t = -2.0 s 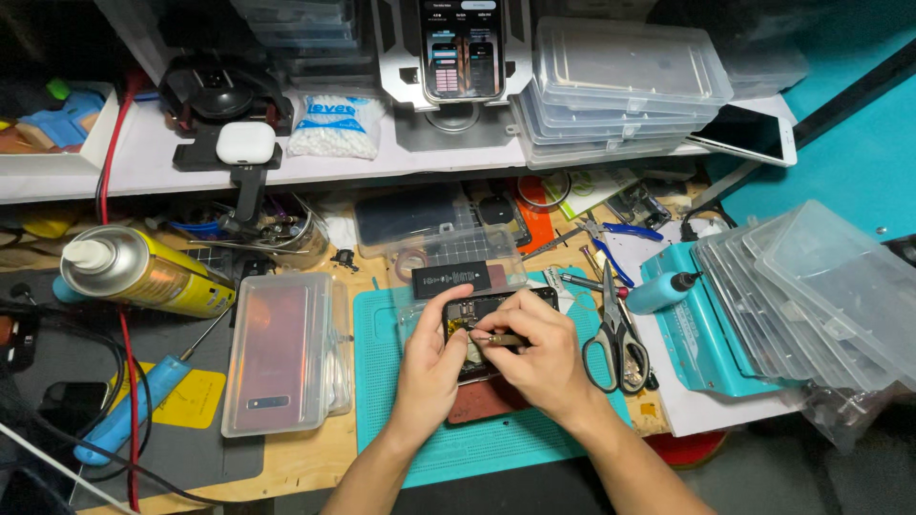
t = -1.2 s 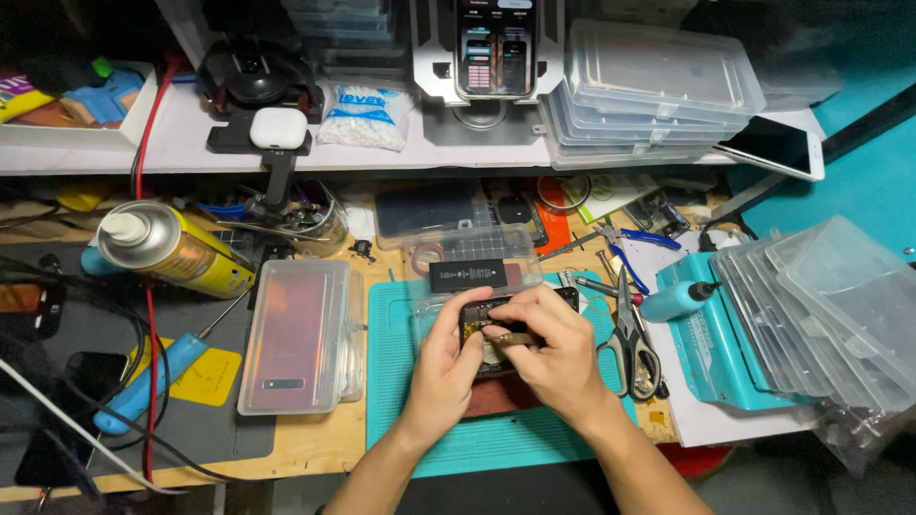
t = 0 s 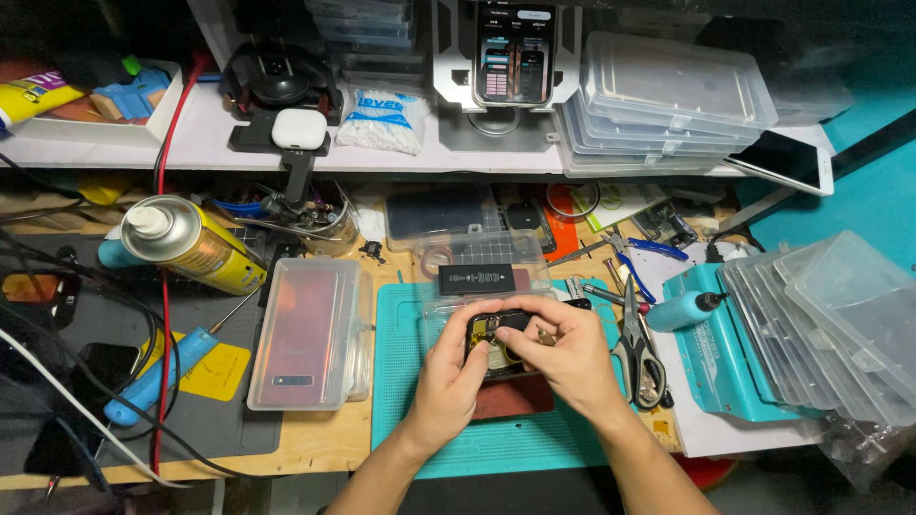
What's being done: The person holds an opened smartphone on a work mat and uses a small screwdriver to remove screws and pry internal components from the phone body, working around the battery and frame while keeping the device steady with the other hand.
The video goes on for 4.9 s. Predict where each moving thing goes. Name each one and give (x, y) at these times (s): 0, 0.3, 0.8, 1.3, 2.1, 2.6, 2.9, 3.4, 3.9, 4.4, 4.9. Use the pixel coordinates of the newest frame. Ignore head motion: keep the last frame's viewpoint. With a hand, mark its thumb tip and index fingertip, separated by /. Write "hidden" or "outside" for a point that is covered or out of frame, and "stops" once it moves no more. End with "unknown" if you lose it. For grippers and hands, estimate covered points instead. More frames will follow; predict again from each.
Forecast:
opened black smartphone: (515, 340) (515, 341) (515, 341) (513, 344) (511, 344) (534, 339) (540, 338) (537, 337) (507, 330) (511, 334) (482, 377)
small bronze screwdriver: (544, 336) (547, 329) (545, 326) (539, 326) (534, 324) (561, 322) (568, 319) (560, 317) (555, 327) (542, 328) (558, 347)
left hand: (487, 346)/(499, 307) (486, 344)/(501, 304) (486, 344)/(499, 305) (483, 347)/(495, 306) (476, 347)/(488, 306) (504, 341)/(518, 300) (511, 337)/(526, 299) (506, 336)/(517, 297) (474, 326)/(480, 285) (480, 341)/(485, 297) (472, 315)/(474, 290)
right hand: (504, 335)/(500, 307) (503, 333)/(500, 306) (502, 333)/(496, 307) (498, 334)/(490, 309) (493, 336)/(484, 311) (515, 332)/(511, 304) (523, 328)/(519, 301) (516, 327)/(514, 304) (519, 326)/(516, 294) (499, 332)/(498, 285) (541, 337)/(520, 300)

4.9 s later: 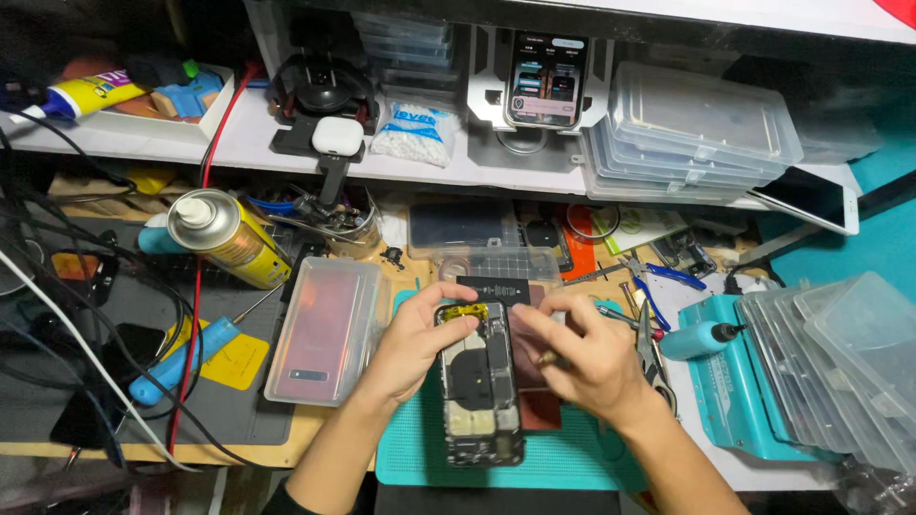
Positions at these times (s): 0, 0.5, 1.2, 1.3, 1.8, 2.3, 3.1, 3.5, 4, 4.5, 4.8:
opened black smartphone: (479, 383) (446, 394) (449, 366) (449, 363) (446, 360) (448, 361) (413, 318) (417, 316) (433, 354) (444, 385) (444, 388)
small bronze screwdriver: (555, 358) (542, 390) (530, 369) (529, 369) (523, 367) (527, 371) (549, 176) (560, 72) (544, 353) (537, 388) (538, 385)
left hand: (474, 321)/(478, 297) (493, 335)/(500, 317) (495, 328)/(504, 314) (496, 327)/(506, 313) (491, 325)/(500, 313) (496, 324)/(507, 309) (449, 267)/(455, 251) (449, 265)/(456, 251) (462, 303)/(464, 285) (483, 330)/(487, 306) (485, 337)/(491, 311)
right hand: (540, 347)/(521, 308) (526, 365)/(510, 339) (519, 360)/(512, 336) (520, 358)/(513, 335) (512, 355)/(508, 334) (513, 357)/(507, 334) (567, 71)/(573, 57) (572, 75)/(574, 65) (536, 315)/(528, 299) (512, 353)/(508, 330) (515, 358)/(508, 336)

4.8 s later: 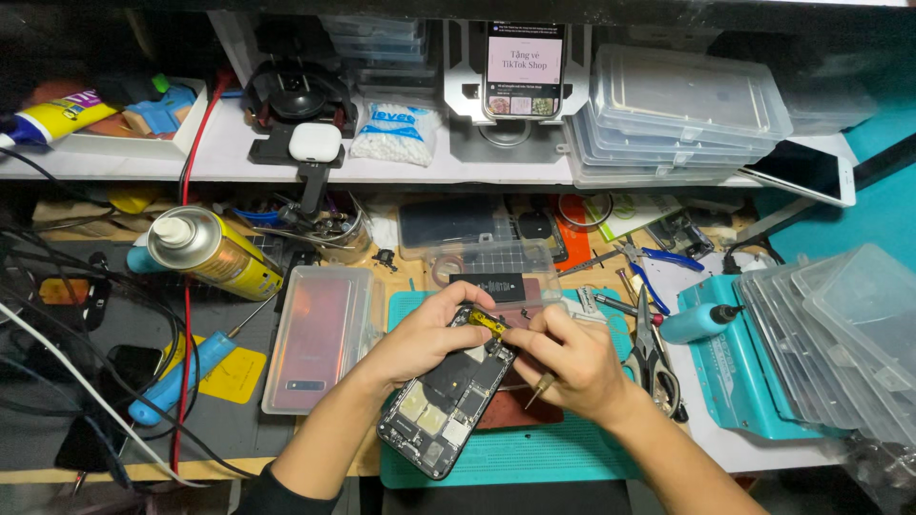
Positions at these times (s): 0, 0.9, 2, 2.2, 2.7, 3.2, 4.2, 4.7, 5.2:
opened black smartphone: (448, 392) (446, 394) (444, 389) (445, 389) (441, 389) (441, 393) (465, 367) (472, 372) (474, 375)
small bronze screwdriver: (544, 383) (544, 391) (536, 399) (537, 399) (543, 390) (537, 391) (560, 334) (549, 326) (550, 326)
left hand: (487, 336)/(492, 309) (490, 342)/(501, 322) (487, 344)/(500, 326) (488, 343)/(501, 325) (487, 342)/(500, 323) (490, 349)/(501, 329) (472, 313)/(471, 298) (475, 328)/(478, 317) (477, 332)/(476, 327)
right hand: (519, 357)/(510, 335) (517, 373)/(507, 347) (511, 383)/(504, 352) (513, 382)/(506, 351) (514, 371)/(507, 345) (512, 380)/(503, 355) (511, 326)/(507, 302) (501, 321)/(494, 318) (499, 333)/(494, 322)

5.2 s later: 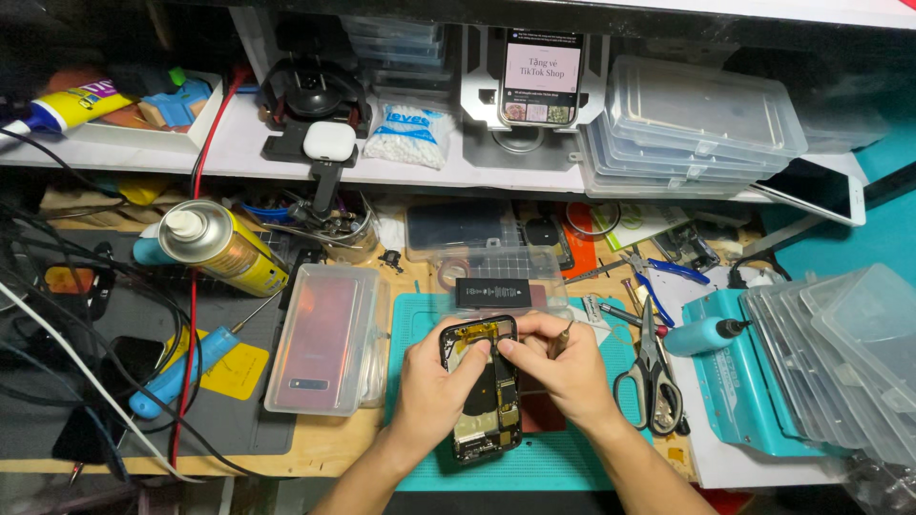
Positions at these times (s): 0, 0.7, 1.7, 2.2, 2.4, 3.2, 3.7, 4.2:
small bronze screwdriver: (560, 340) (547, 348) (546, 351) (550, 345) (546, 346) (544, 346) (539, 343) (537, 341)
right hand: (508, 345)/(502, 334) (500, 343)/(492, 337) (499, 349)/(496, 347) (505, 349)/(496, 346) (501, 348)/(492, 345) (499, 350)/(491, 348) (486, 364)/(497, 316) (494, 351)/(491, 334)

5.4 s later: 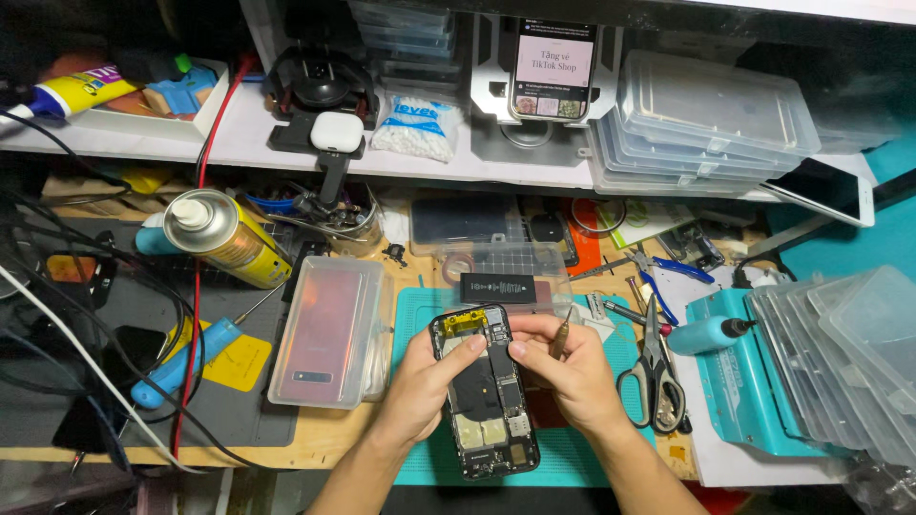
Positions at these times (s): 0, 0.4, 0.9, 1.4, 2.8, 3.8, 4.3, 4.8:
opened black smartphone: (484, 391) (485, 387) (490, 388) (493, 388) (494, 395) (490, 399) (492, 393) (498, 373)
left hand: (478, 339)/(492, 323) (480, 339)/(488, 325) (489, 349)/(488, 334) (499, 351)/(492, 342) (501, 356)/(494, 347) (497, 357)/(488, 354) (500, 352)/(495, 345) (495, 327)/(497, 322)
right hand: (516, 348)/(506, 323) (508, 348)/(501, 332) (508, 347)/(501, 337) (517, 352)/(509, 342) (516, 356)/(509, 346) (509, 358)/(502, 352) (514, 352)/(507, 346) (522, 331)/(510, 324)

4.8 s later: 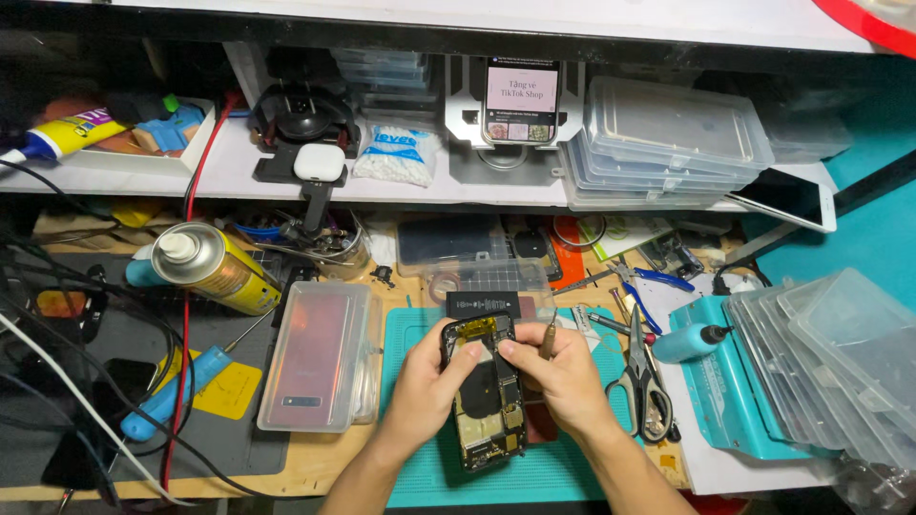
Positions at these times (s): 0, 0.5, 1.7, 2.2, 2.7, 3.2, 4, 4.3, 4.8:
opened black smartphone: (484, 391) (477, 400) (470, 387) (473, 390) (471, 394) (471, 396) (449, 387) (437, 383) (421, 374)
small bronze screwdriver: (548, 339) (541, 353) (532, 343) (535, 344) (534, 335) (532, 336) (522, 324) (477, 305) (454, 303)
left hand: (478, 346)/(481, 341) (482, 357)/(479, 351) (479, 348)/(470, 339) (480, 349)/(473, 341) (477, 350)/(474, 341) (476, 348)/(473, 339) (455, 342)/(452, 331) (436, 339)/(427, 328) (405, 335)/(396, 335)
right hand: (506, 348)/(495, 342) (505, 363)/(489, 352) (494, 349)/(484, 346) (495, 350)/(486, 349) (496, 345)/(492, 343) (496, 344)/(491, 344) (481, 331)/(476, 313) (435, 325)/(435, 315) (411, 316)/(424, 311)

